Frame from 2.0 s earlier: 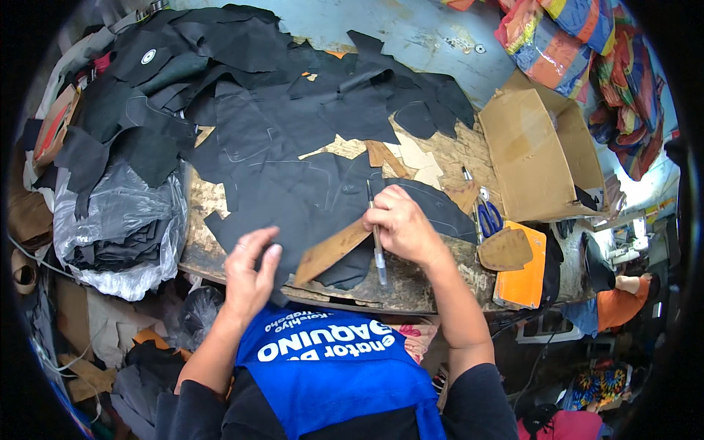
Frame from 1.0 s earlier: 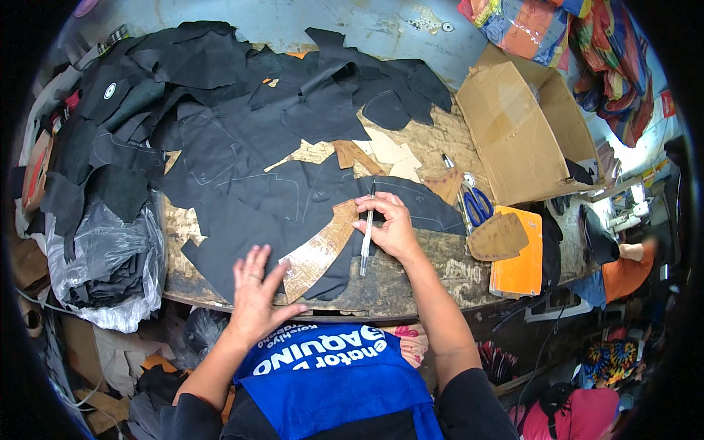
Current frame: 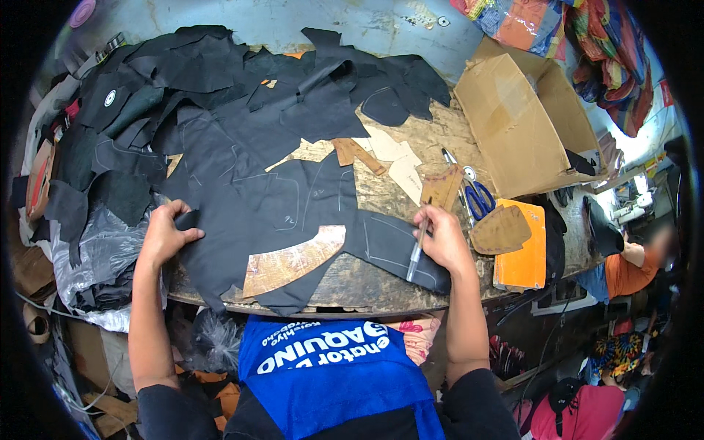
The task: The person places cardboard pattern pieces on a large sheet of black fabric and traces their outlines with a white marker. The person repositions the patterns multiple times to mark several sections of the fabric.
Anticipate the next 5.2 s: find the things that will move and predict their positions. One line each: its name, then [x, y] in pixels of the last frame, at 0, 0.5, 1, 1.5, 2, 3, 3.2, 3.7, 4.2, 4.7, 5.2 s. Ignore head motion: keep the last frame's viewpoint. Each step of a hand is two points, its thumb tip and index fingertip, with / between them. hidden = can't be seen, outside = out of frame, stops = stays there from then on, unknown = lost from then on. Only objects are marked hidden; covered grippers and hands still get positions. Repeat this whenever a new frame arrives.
curved cardboard pattern piece: [295, 262] [306, 261] [313, 259] [314, 257] [318, 258] [320, 257] [310, 258] [314, 256] [316, 251] [319, 259] [319, 262]
white marker pen: [419, 243] [365, 268] [371, 264] [370, 261] [371, 262] [300, 230] [301, 237] [374, 210] [404, 212] [354, 261] [384, 253]
left hand: [198, 236]/[187, 216] [351, 335]/[334, 286] [355, 335]/[346, 284] [356, 334]/[347, 283] [356, 335]/[350, 282] [351, 333]/[352, 290] [349, 336]/[351, 288] [353, 321]/[342, 266] [353, 298]/[336, 257] [342, 232]/[340, 241] [339, 246]/[332, 237]
right hand: [418, 232]/[421, 222] [355, 257]/[363, 244] [362, 245]/[366, 236] [358, 251]/[366, 234] [361, 249]/[366, 236] [275, 246]/[283, 245] [277, 246]/[284, 243] [350, 216]/[355, 217] [375, 212]/[377, 215] [321, 276]/[325, 274] [356, 252]/[358, 252]

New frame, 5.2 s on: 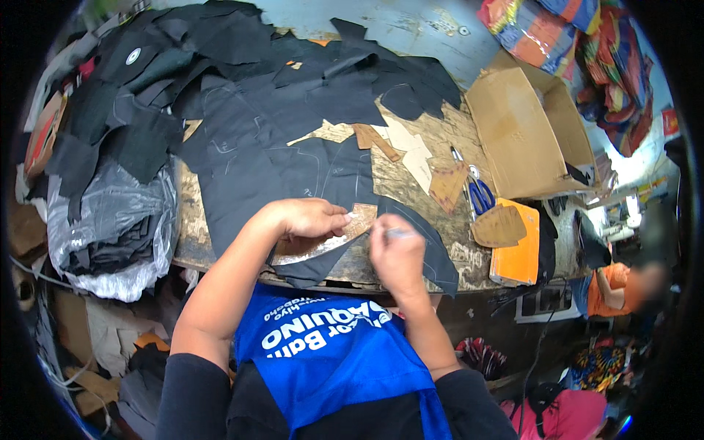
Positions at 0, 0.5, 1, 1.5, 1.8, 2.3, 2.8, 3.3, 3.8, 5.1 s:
curved cardboard pattern piece: [328, 240] [241, 210] [233, 206] [195, 207] [190, 207] [283, 214] [282, 205] [282, 205] [284, 205] [290, 200]
white marker pen: [396, 233] [381, 245] [385, 248] [429, 244] [461, 235] [412, 243] [398, 247] [398, 247] [400, 245] [308, 236]
large black fabric sheet with traced outlines: [280, 179] [280, 179] [280, 179] [283, 189] [286, 186] [310, 181] [316, 183] stops
left hand: [354, 222]/[344, 216] [248, 232]/[219, 219] [235, 225]/[213, 218] [190, 220]/[180, 205] [183, 223]/[180, 208] [272, 227]/[264, 207] [269, 218]/[261, 203] [277, 227]/[261, 211] [355, 262]/[311, 221] [352, 257]/[334, 226]
right hand: [370, 230]/[371, 230] [352, 240]/[353, 239] [356, 239]/[355, 238] [415, 231]/[424, 223] [446, 216]/[451, 214] [396, 223]/[401, 220] [384, 228]/[389, 224] [385, 228]/[389, 224] [392, 225]/[390, 221] [285, 260]/[288, 251]

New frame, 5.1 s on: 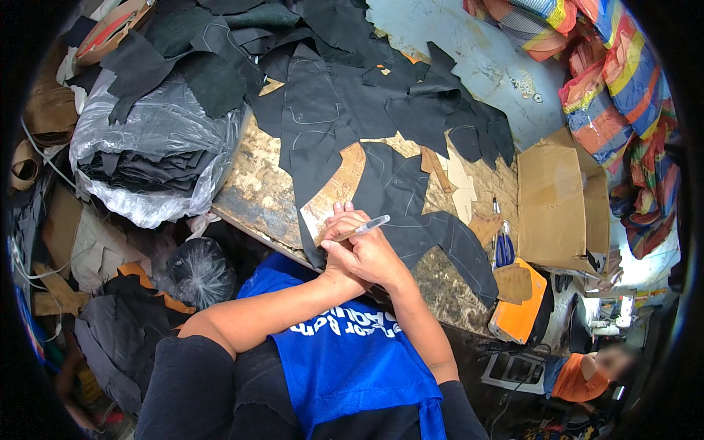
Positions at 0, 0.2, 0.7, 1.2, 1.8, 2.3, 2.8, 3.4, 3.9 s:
curved cardboard pattern piece: [337, 191] [338, 191] [339, 186] [332, 188] [337, 180] [342, 175] [333, 197] [294, 172] [285, 166]
white marker pen: [355, 231] [351, 226] [340, 185] [353, 134] [352, 131] [365, 129] [354, 211] [396, 199] [391, 197]
left hand: [374, 265]/[369, 230] [375, 271]/[374, 241] [382, 261]/[374, 229] [362, 243]/[346, 201] [352, 227]/[342, 188] [348, 222]/[338, 192] [333, 199]/[340, 191] [283, 194]/[265, 172] [277, 187]/[260, 172]
right hand: [326, 245]/[330, 238] [323, 241]/[327, 237] [314, 196]/[320, 197] [337, 143]/[341, 146] [334, 140]/[337, 142] [353, 133]/[356, 135] [346, 206]/[351, 206] [366, 187]/[365, 188] [360, 192]/[362, 194]

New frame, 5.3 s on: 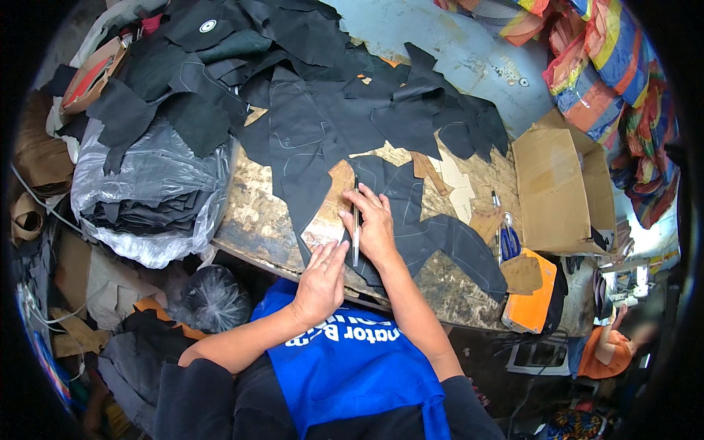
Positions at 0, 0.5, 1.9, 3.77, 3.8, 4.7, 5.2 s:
curved cardboard pattern piece: [332, 209] [332, 202] [333, 204] [255, 193] [254, 191] [495, 266] [513, 287]
white marker pen: [356, 222] [353, 224] [371, 220] [406, 258] [405, 259] [505, 297] [524, 306]
left hand: [339, 270]/[343, 244] [326, 232]/[333, 202] [335, 250]/[349, 221] [263, 221]/[248, 202] [259, 219]/[247, 203] [317, 229]/[313, 214] [315, 230]/[308, 213]
right hand: [342, 213]/[345, 195] [341, 215]/[343, 195] [355, 196]/[354, 184] [390, 233]/[388, 225] [390, 233]/[388, 225] [494, 269]/[511, 260] [520, 291]/[530, 283]

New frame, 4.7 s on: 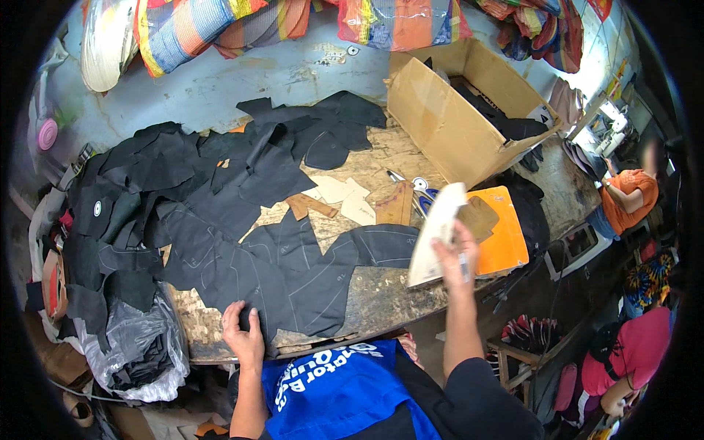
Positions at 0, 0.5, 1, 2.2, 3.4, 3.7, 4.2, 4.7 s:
curved cardboard pattern piece: [436, 234] [475, 236] [493, 226] [449, 230] stops
white marker pen: [462, 258] [497, 245] [516, 241] [211, 423] [400, 254] [398, 267] [408, 246] [254, 215]
large black fabric sheet with traced outlines: [267, 267] [267, 267] [267, 267] [267, 267] [257, 277] [248, 279] [257, 270] [251, 280]
smaller plain black fabric piece: [229, 202] [229, 202] [229, 202] [229, 202] [229, 202] [229, 202] [229, 202] [213, 226]
left hand: [255, 312]/[245, 302] [256, 312]/[242, 303] [254, 312]/[235, 300] [401, 345]/[407, 347] [227, 311]/[215, 299] [205, 318]/[202, 308] [195, 256]/[174, 251] [193, 303]/[192, 296]
right hand: [431, 242]/[445, 220] [482, 236]/[489, 220] [500, 228]/[509, 213] [142, 416]/[128, 396] [372, 264]/[389, 230] [371, 267]/[388, 237] [394, 219]/[397, 210] [243, 218]/[251, 192]

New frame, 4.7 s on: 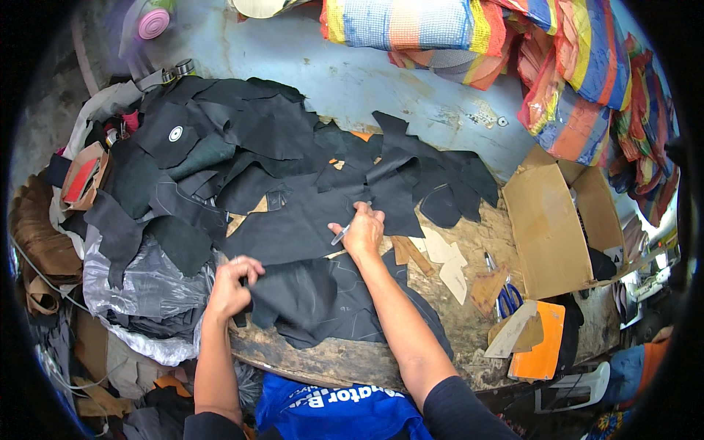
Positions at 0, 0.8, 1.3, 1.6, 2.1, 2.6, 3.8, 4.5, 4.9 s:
white marker pen: [345, 230] [391, 129] [510, 228] [520, 284] [396, 363] [414, 303] [456, 294] stops
large black fabric sheet with traced outlines: [324, 299] [319, 278] [263, 234] [263, 234] [263, 234] [318, 279] [326, 264] [319, 263] [319, 263]
smaller plain black fabric piece: [303, 222] [344, 155] [393, 262] [385, 309] [332, 364] [348, 372] [360, 345] [363, 339] [359, 337]
left hand: [244, 288]/[248, 282] [254, 238]/[240, 220] [293, 262]/[317, 243] [268, 275]/[260, 246] [263, 343]/[264, 334] [282, 369]/[281, 368] [289, 332]/[277, 335] [295, 327]/[284, 315] [301, 319]/[298, 307]
right hand: [333, 228]/[352, 206] [378, 119]/[376, 107] [460, 194]/[479, 184] [488, 249]/[506, 243] [386, 349]/[391, 349] [395, 291]/[416, 275] [447, 283]/[461, 270] [443, 288]/[461, 271] [441, 282]/[457, 267]

